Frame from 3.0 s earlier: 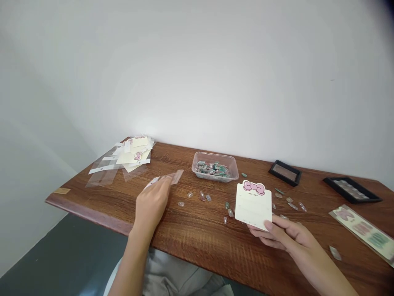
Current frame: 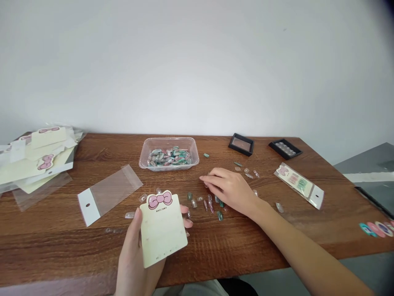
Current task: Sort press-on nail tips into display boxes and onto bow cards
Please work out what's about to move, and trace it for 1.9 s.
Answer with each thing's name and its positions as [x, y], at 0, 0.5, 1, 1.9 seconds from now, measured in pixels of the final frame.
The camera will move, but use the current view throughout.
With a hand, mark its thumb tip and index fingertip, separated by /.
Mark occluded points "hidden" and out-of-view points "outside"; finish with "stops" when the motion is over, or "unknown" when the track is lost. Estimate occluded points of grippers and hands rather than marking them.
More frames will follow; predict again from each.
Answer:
cream card with pink bow: [163, 228] [164, 226] [168, 228] [169, 234]
wide silvery nail tip: hidden [198, 185] [187, 197] [161, 232]
left hand: [146, 204]/[171, 196] [145, 203]/[175, 200] [147, 205]/[182, 203] [151, 210]/[172, 190]
right hand: [206, 182]/[200, 180] [201, 189]/[196, 181] [189, 198]/[186, 194] [163, 233]/[158, 230]

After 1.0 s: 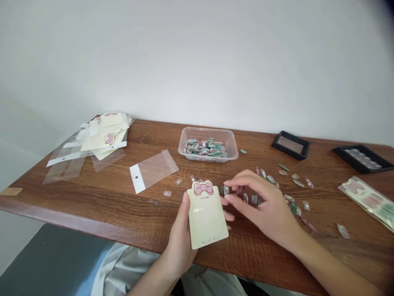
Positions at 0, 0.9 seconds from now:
wide silvery nail tip: [226, 191] [200, 216]
left hand: [187, 189]/[221, 195] [190, 194]/[209, 181]
right hand: [228, 192]/[226, 187] [202, 218]/[198, 214]

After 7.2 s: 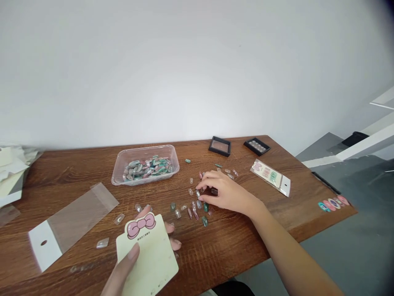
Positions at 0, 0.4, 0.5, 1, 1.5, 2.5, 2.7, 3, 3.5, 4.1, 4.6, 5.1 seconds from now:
cream card with pink bow: hidden [147, 256] [146, 257] [145, 253] [133, 255] [128, 270] [133, 264] [135, 264] [137, 261] [116, 271] outside [74, 290]
wide silvery nail tip: hidden [130, 258] [130, 257] [130, 253] [115, 256] [112, 263] [117, 260] [120, 260] [124, 257] [95, 270] outside outside
small silvery nail tip: [198, 194] [198, 192] [198, 192] [196, 192] [196, 192] [187, 192] [187, 192] [187, 192] [187, 192] [187, 192] [187, 192] hidden
handful of green and pink nail tips: hidden hidden hidden hidden hidden hidden hidden [135, 169] [134, 171] [139, 164] [164, 180] [173, 194]
right hand: [200, 197]/[197, 191] [199, 197]/[197, 192] [199, 196]/[197, 191] [199, 192]/[197, 190] [200, 190]/[199, 191] [192, 173]/[189, 172] [163, 167]/[157, 164] [135, 174]/[130, 170] [137, 175]/[130, 173] [141, 166]/[134, 170] [158, 181]/[153, 185] [172, 191]/[164, 192]

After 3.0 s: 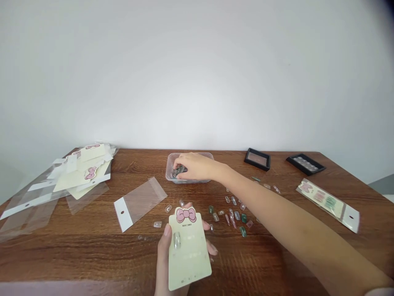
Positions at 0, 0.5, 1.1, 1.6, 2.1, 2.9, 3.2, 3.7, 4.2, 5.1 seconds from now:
cream card with pink bow: [188, 247] [189, 246] [176, 247] [140, 253] [150, 250] [155, 251] [155, 250] [155, 250] [157, 244] [166, 235]
wide silvery nail tip: [177, 240] [179, 239] [163, 241] [126, 257] [137, 250] [140, 248] [140, 248] [141, 250] [146, 246] [154, 237]
handful of green and pink nail tips: [180, 171] [177, 173] [183, 167] [208, 184] [210, 199] [213, 201] [213, 201] [213, 201] [213, 200] [210, 201]
left hand: [170, 219]/[190, 201] [172, 219]/[192, 200] [153, 225]/[176, 206] [106, 250]/[128, 222] [119, 240]/[143, 209] [125, 236]/[148, 206] [125, 235]/[148, 207] [125, 238]/[146, 206] [127, 235]/[144, 207] [139, 224]/[156, 201]
right hand: [180, 175]/[176, 171] [180, 176]/[174, 174] [184, 169]/[179, 172] [204, 184]/[199, 186] [211, 195]/[203, 196] [217, 192]/[210, 192] [220, 192]/[210, 191] [219, 192]/[211, 192] [219, 200]/[214, 199] [209, 203]/[206, 201]

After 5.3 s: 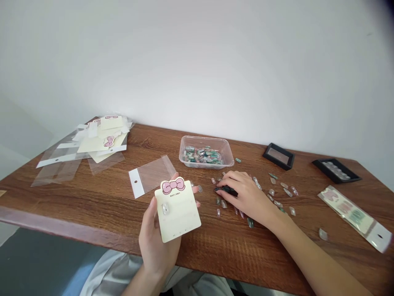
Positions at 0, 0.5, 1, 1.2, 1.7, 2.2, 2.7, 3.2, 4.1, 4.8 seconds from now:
right hand: [219, 190]/[218, 189] [224, 186]/[220, 189] [213, 201]/[209, 206] [209, 204]/[206, 209] [211, 210]/[208, 206] [211, 211]/[209, 204] [234, 199]/[235, 200] [232, 200]/[235, 205] [234, 196]/[233, 203] [229, 177]/[222, 173]

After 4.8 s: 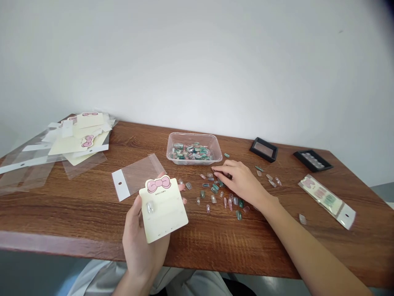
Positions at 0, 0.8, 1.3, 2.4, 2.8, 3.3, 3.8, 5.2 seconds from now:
cream card with pink bow: [163, 210] [163, 209] [163, 210] [165, 210] [165, 209] [166, 210] [168, 210] [192, 218]
wide silvery nail tip: [150, 207] [151, 207] [151, 208] [153, 208] [152, 208] [153, 207] [156, 209] [182, 215]
narrow silvery nail tip: hidden hidden hidden hidden hidden hidden [219, 175] [190, 215]
left hand: [142, 193]/[157, 178] [141, 194]/[157, 178] [142, 193]/[158, 178] [143, 194]/[159, 179] [145, 193]/[160, 178] [144, 193]/[160, 177] [145, 193]/[164, 178] [176, 198]/[194, 192]
right hand: [218, 172]/[211, 169] [231, 166]/[231, 168] [224, 171]/[223, 177] [223, 174]/[221, 174] [222, 174]/[218, 175] [221, 175]/[218, 175] [221, 175]/[218, 174] [195, 215]/[191, 214]

